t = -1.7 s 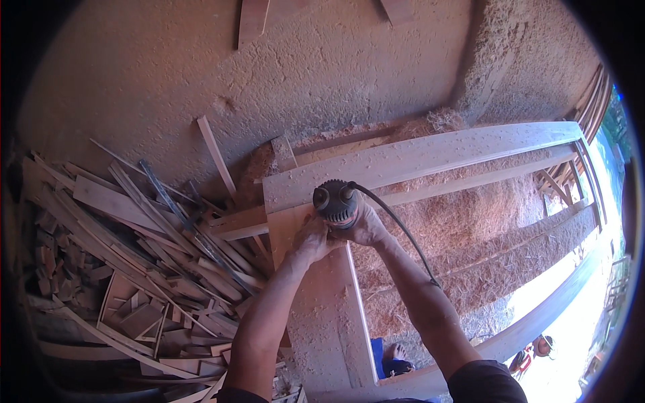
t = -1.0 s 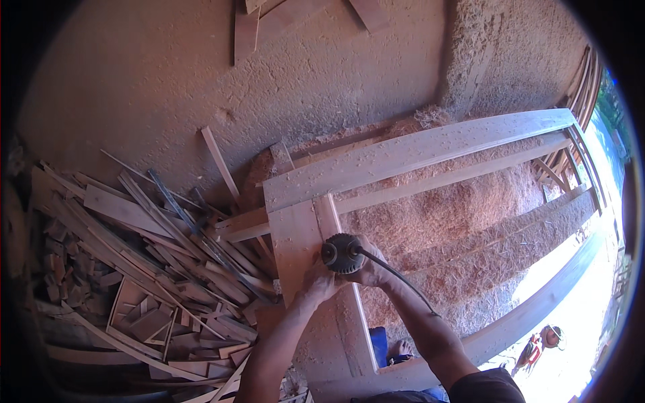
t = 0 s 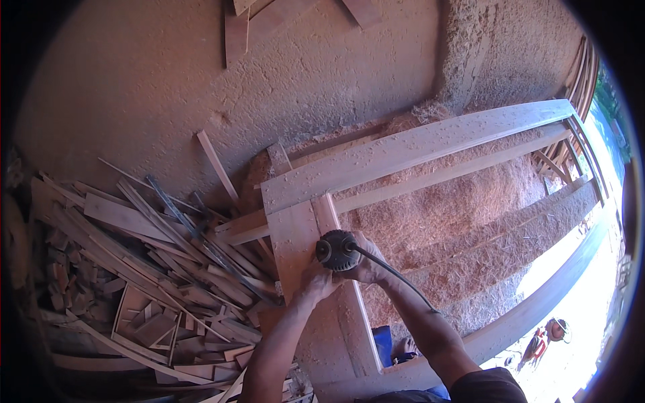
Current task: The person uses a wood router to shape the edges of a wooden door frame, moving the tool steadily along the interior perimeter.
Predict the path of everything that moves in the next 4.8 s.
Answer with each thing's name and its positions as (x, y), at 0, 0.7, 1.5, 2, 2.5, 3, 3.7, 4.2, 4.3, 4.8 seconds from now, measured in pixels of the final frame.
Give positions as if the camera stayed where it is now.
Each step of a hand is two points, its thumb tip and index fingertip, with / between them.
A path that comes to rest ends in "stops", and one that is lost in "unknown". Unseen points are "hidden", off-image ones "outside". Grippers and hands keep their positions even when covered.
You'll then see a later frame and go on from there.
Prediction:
corded wood router: (339, 252) (335, 237) (332, 214) (326, 191) (324, 179) (330, 205) (349, 257) (363, 297) (362, 308) (363, 319)
left hand: (347, 280)/(342, 254) (347, 268)/(339, 239) (347, 248)/(335, 218) (340, 231)/(329, 198) (335, 219)/(323, 188) (343, 242)/(331, 210) (357, 288)/(347, 256) (365, 318)/(356, 288) (366, 324)/(355, 295) (354, 316)/(358, 303)
right hand: (335, 275)/(336, 241) (332, 260)/(332, 226) (327, 237)/(330, 201) (316, 219)/(319, 177) (313, 208)/(316, 172) (319, 233)/(323, 193) (342, 282)/(345, 249) (355, 318)/(358, 288) (357, 328)/(360, 297) (360, 337)/(361, 304)

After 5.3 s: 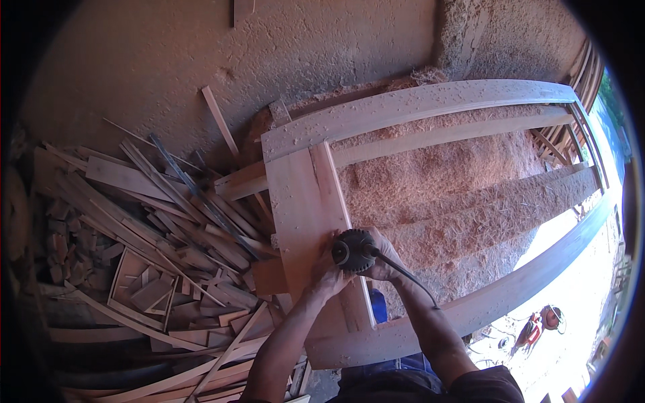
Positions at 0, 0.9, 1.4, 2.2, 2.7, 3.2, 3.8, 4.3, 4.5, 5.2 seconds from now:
corded wood router: (354, 251) (348, 211) (343, 204) (358, 269) (356, 268) (350, 251) (350, 233) (341, 218) (338, 210) (350, 207)
left hand: (357, 272)/(349, 242) (354, 239)/(347, 210) (353, 234)/(345, 204) (364, 284)/(353, 256) (340, 260)/(350, 251) (354, 267)/(348, 244) (359, 261)/(351, 231) (351, 246)/(347, 217) (349, 239)/(345, 209) (353, 232)/(348, 204)
right hand: (349, 269)/(352, 236) (340, 234)/(343, 201) (337, 228)/(339, 194) (351, 287)/(354, 255) (350, 284)/(354, 254) (344, 270)/(347, 241) (340, 253)/(344, 223) (336, 238)/(337, 205) (333, 230)/(334, 199) (338, 232)/(342, 197)

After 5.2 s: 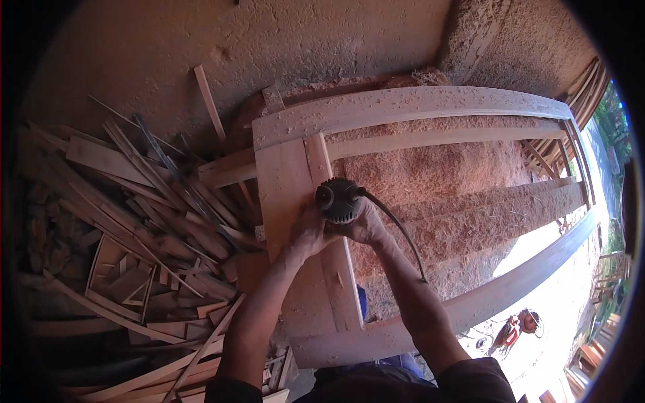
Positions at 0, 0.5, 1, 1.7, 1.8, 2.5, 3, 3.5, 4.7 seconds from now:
corded wood router: (340, 203) (348, 251) (361, 290) (360, 312) (360, 311) (359, 291) (357, 278) (351, 250) (366, 321)
left hand: (341, 228)/(337, 199) (342, 253)/(348, 241) (344, 287)/(347, 270) (350, 316)/(345, 291) (351, 316)/(345, 289) (352, 303)/(341, 272) (356, 294)/(340, 259) (355, 277)/(342, 240) (362, 324)/(349, 295)
right hand: (327, 228)/(333, 192) (335, 279)/(343, 241) (350, 310)/(354, 283) (356, 331)/(356, 303) (355, 328)/(355, 301) (352, 309)/(355, 290) (346, 299)/(347, 274) (338, 280)/(342, 242) (361, 340)/(360, 308)

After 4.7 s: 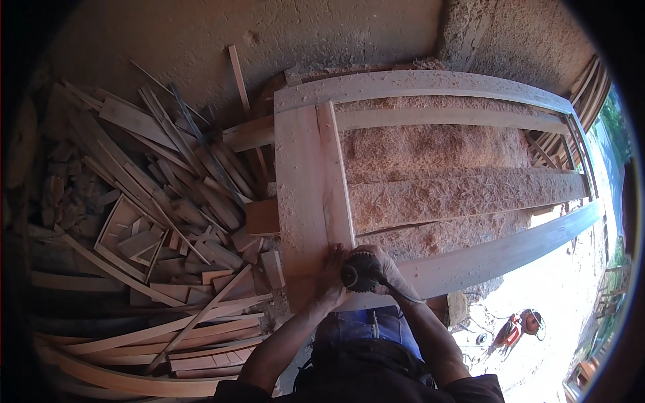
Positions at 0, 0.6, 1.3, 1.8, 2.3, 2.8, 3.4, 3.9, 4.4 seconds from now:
corded wood router: (362, 272) (355, 267) (354, 248) (351, 227) (349, 191) (346, 156) (345, 161) (405, 169) (434, 261)
right hand: (355, 286)/(356, 252) (351, 279)/(351, 250) (345, 258)/(352, 233) (339, 239)/(344, 213) (334, 213)/(343, 180) (328, 175)/(336, 141) (330, 181)/(337, 147) (382, 187)/(388, 173) (433, 301)/(431, 276)

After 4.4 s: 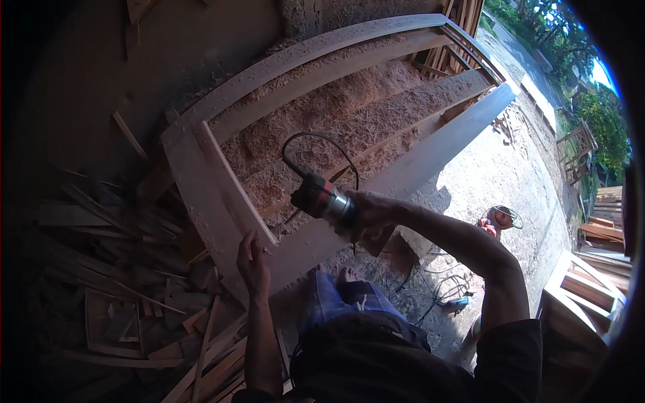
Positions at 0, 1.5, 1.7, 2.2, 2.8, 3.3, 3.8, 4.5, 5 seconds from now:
corded wood router: (333, 205) (298, 223) (276, 209) (265, 208) (263, 218) (262, 228) (267, 238) (292, 228) (279, 242)
left hand: (255, 240)/(255, 232) (273, 276)/(259, 313) (272, 265)/(244, 286) (303, 234)/(261, 238) (295, 233)/(261, 240) (291, 242)/(258, 246) (294, 241)/(264, 256) (309, 235)/(287, 250) (302, 242)/(278, 256)
right hand: (352, 239)/(339, 218) (300, 233)/(279, 212) (292, 234)/(266, 220) (289, 232)/(263, 226) (281, 236)/(259, 236) (281, 246)/(253, 242) (290, 251)/(260, 249) (315, 234)/(279, 240) (303, 246)/(268, 249)

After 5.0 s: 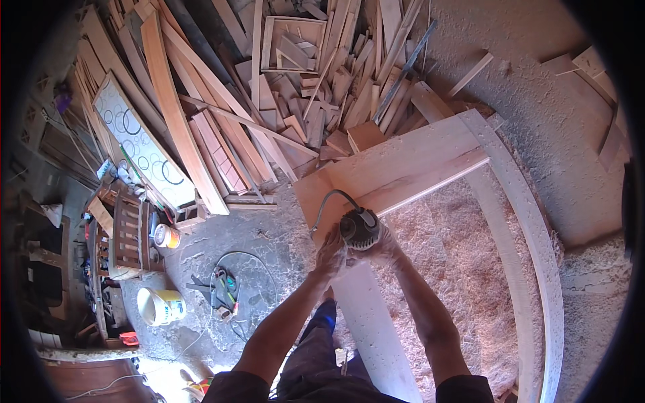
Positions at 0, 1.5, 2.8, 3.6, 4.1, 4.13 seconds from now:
corded wood router: (360, 230) (372, 213) (369, 243) (358, 223) stops
left hand: (355, 253)/(347, 226) (355, 243)/(365, 210) (364, 267)/(350, 235) (352, 247)/(349, 218) (352, 250)/(353, 217) (350, 250)/(355, 217)
right hand: (350, 255)/(354, 218) (351, 231)/(368, 205) (355, 265)/(357, 228) (343, 246)/(352, 214) (338, 239)/(355, 210) (338, 238)/(356, 210)

